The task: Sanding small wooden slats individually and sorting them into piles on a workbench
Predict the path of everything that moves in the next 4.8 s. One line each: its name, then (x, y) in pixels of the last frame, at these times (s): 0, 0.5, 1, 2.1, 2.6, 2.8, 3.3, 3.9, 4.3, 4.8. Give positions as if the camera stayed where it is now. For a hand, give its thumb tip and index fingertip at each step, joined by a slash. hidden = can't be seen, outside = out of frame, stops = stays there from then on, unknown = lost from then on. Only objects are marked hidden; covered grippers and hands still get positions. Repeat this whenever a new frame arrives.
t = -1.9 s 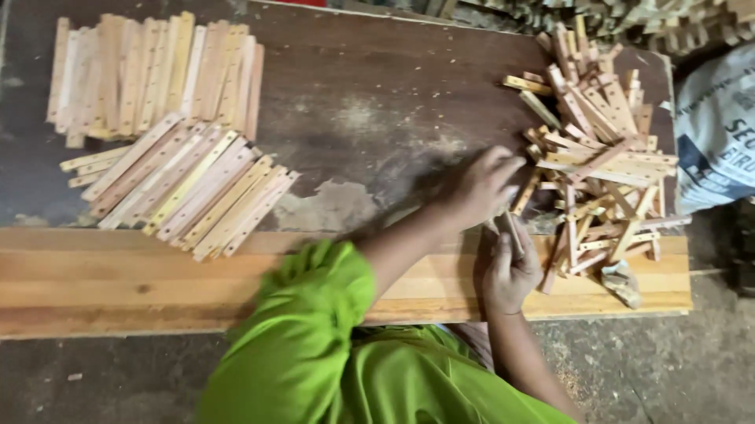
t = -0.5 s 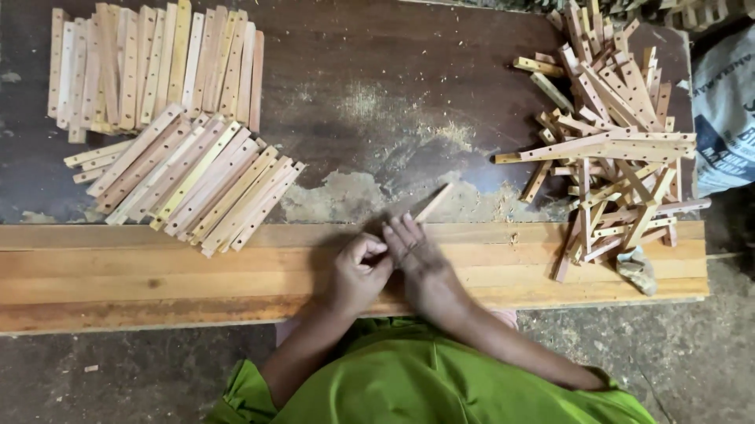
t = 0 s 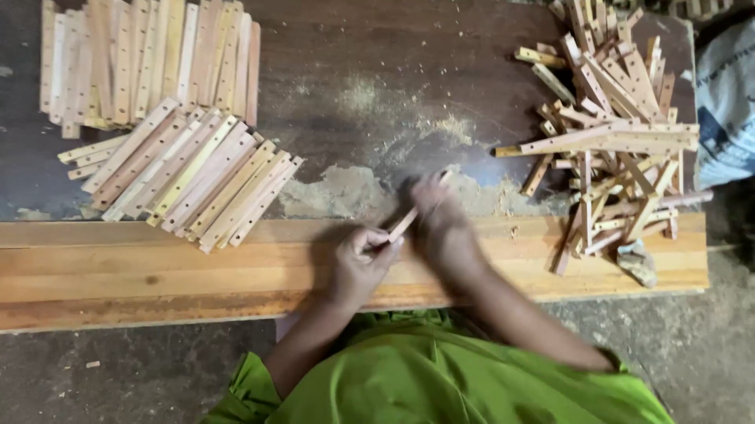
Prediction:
sanding block: (415, 202) (432, 173) hidden hidden (395, 225) (442, 170) hidden hidden hidden (393, 224)
pale wooden slat with holes: (414, 212) (425, 195) (422, 199) (418, 203) (424, 207) (421, 206) (421, 209) (415, 202) (421, 213) (426, 207)
left hand: (396, 243)/(386, 242) (406, 233)/(397, 233) (401, 224)/(394, 221) (393, 228)/(379, 214) (399, 238)/(385, 223) (401, 238)/(388, 221) (401, 237)/(387, 217) (394, 226)/(386, 213) (401, 232)/(395, 226) (392, 241)/(377, 234)
right hand: (436, 215)/(409, 186) (434, 196)/(426, 167) (422, 229)/(400, 197) (438, 212)/(422, 183) (419, 241)/(397, 208) (439, 194)/(436, 163) (441, 202)/(435, 176) (432, 225)/(419, 195) (441, 207)/(436, 185) (414, 256)/(387, 221)

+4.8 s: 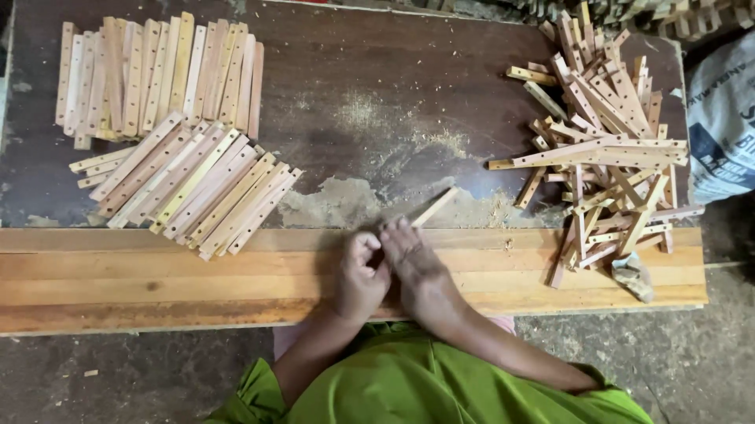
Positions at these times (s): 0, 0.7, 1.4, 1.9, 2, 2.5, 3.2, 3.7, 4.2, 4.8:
sanding block: (388, 236) (392, 236) (397, 236) (394, 164) (328, 154) (308, 140) (525, 245) (452, 246) (377, 247) (438, 200)
pale wooden slat with holes: (421, 219) (414, 227) (426, 218) (340, 205) (278, 199) (230, 200) stops
pink wooden slat with holes: (558, 153) (558, 153) (558, 153) (558, 153) (558, 153) (558, 153) (545, 152) (406, 230) stops
left hand: (388, 252)/(372, 245) (395, 250)/(380, 248) (391, 251)/(384, 262) (305, 246)/(300, 240) (243, 245)/(237, 238) (204, 231)/(195, 220) (507, 166)/(512, 154) (392, 247)/(387, 233) (382, 256)/(379, 247) (388, 253)/(386, 241)
right hand: (409, 267)/(382, 232) (419, 242)/(406, 210) (412, 258)/(386, 229) (395, 171)/(384, 148) (326, 163)/(314, 140) (311, 147)/(299, 123) (521, 242)/(525, 239) (411, 238)/(406, 208) (395, 275)/(379, 235) (450, 221)/(442, 186)

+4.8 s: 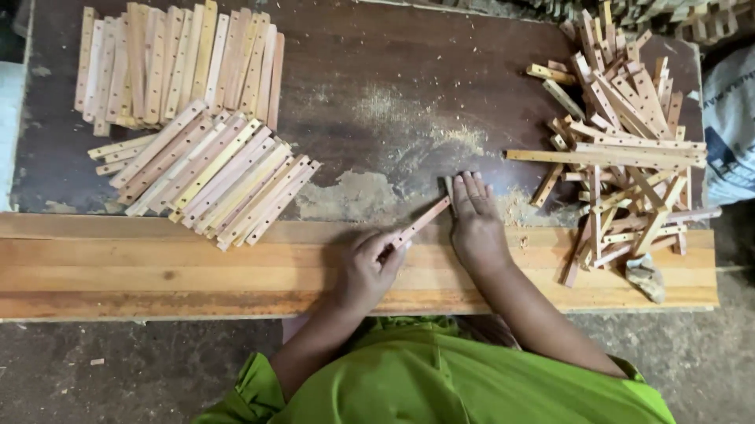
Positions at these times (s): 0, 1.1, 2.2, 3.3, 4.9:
sanding block: (451, 192) (387, 245) (451, 181) hidden (448, 174)
right hand: (462, 214)/(455, 178) (409, 265)/(386, 232) (465, 195)/(452, 166) (423, 243)/(399, 208) (463, 204)/(443, 171)

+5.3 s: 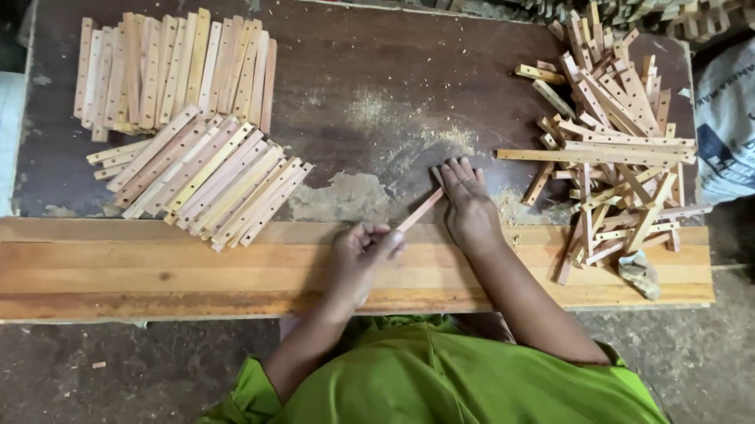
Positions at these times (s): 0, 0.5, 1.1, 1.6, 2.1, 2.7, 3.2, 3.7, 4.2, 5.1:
sanding block: (440, 180) (447, 192) (388, 156) (251, 127) (525, 222) (459, 199) (459, 196) (460, 194) hidden hidden
pink wooden slat with holes: (421, 210) (424, 228) (329, 205) (216, 177) (227, 177) stops
tan wooden slat with holes: (547, 155) (547, 155) (547, 155) (547, 155) (556, 157) (435, 225) (439, 222) (434, 226) (431, 225) (438, 221)
left hand: (399, 241)/(385, 232) (402, 251)/(385, 268) (298, 234)/(295, 229) (198, 211)/(185, 205) (506, 175)/(510, 144) (419, 242)/(420, 228) (406, 251)/(403, 244) stops
right hand: (454, 195)/(445, 167) (452, 213)/(442, 182) (375, 161)/(364, 142) (257, 133)/(236, 116) (527, 222)/(535, 210) (471, 218)/(459, 188) (432, 260)/(423, 223) (457, 222)/(455, 185) (449, 238)/(448, 203) (427, 252)/(412, 220)

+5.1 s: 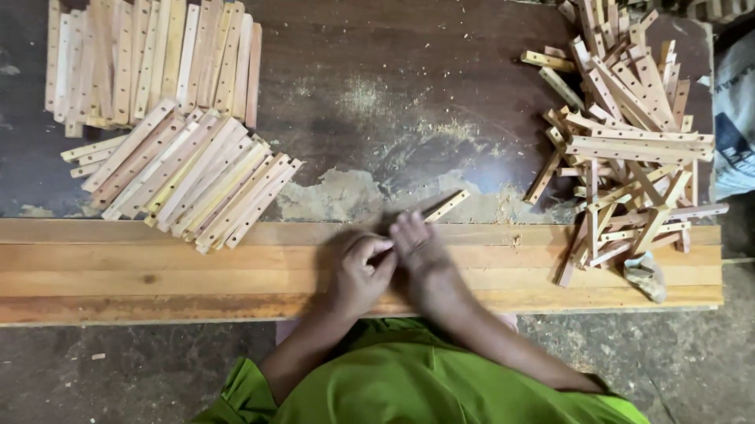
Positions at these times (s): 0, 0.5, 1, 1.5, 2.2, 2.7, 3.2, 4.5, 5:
left hand: (396, 248)/(389, 243) (402, 242)/(390, 236) (397, 244)/(388, 245) (400, 241)/(385, 245) (395, 243)/(381, 249) (399, 240)/(379, 241) (406, 249)/(389, 259) (400, 246)/(387, 258) (405, 236)/(391, 250)
right hand: (419, 250)/(402, 217) (438, 242)/(426, 199) (424, 259)/(410, 224) (448, 224)/(436, 188) (425, 246)/(402, 213) (424, 253)/(410, 215) (450, 232)/(435, 195) (440, 229)/(432, 203) (455, 212)/(445, 179)

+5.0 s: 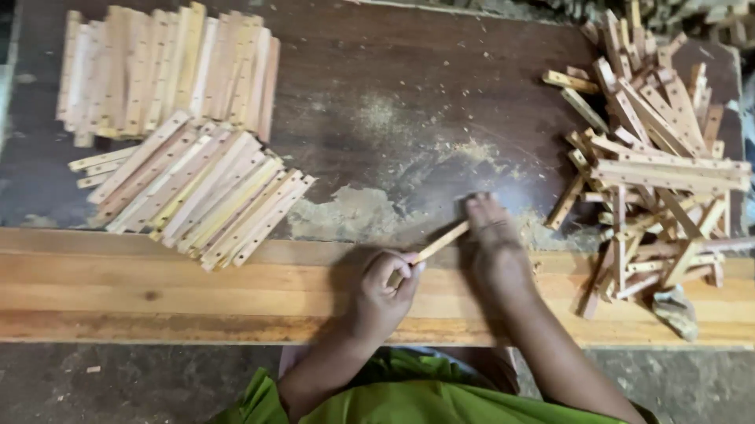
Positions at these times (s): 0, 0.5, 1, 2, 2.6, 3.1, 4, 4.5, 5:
sanding block: (467, 210) (298, 155) (335, 130) (533, 210) outside (578, 57) (412, 273) (441, 244) (468, 217)
tan wooden slat with holes: (445, 240) (234, 208) (212, 209) hidden hidden hidden hidden hidden hidden
yellow wooden slat with holes: (573, 82) (573, 82) (573, 82) (573, 82) (576, 100) (542, 145) (452, 241) (436, 253) (434, 249)
bunch of loose wooden slats: (639, 90) (639, 90) (639, 90) (639, 90) (634, 69) (602, 112) (610, 128) stops
left hand: (421, 261)/(407, 276) (201, 256)/(192, 261) (204, 216)/(186, 211) (526, 110)/(535, 74) (537, 102)/(567, 97) (515, 151)/(531, 144) (408, 274)/(394, 245) (408, 285)/(391, 261) (406, 277)/(391, 257)
right hand: (473, 237)/(464, 201) (296, 164)/(277, 134) (341, 148)/(313, 111) (527, 212)/(535, 189) outside (589, 61)/(578, 76) (428, 283)/(406, 252) (441, 270)/(432, 240) (474, 238)/(460, 206)

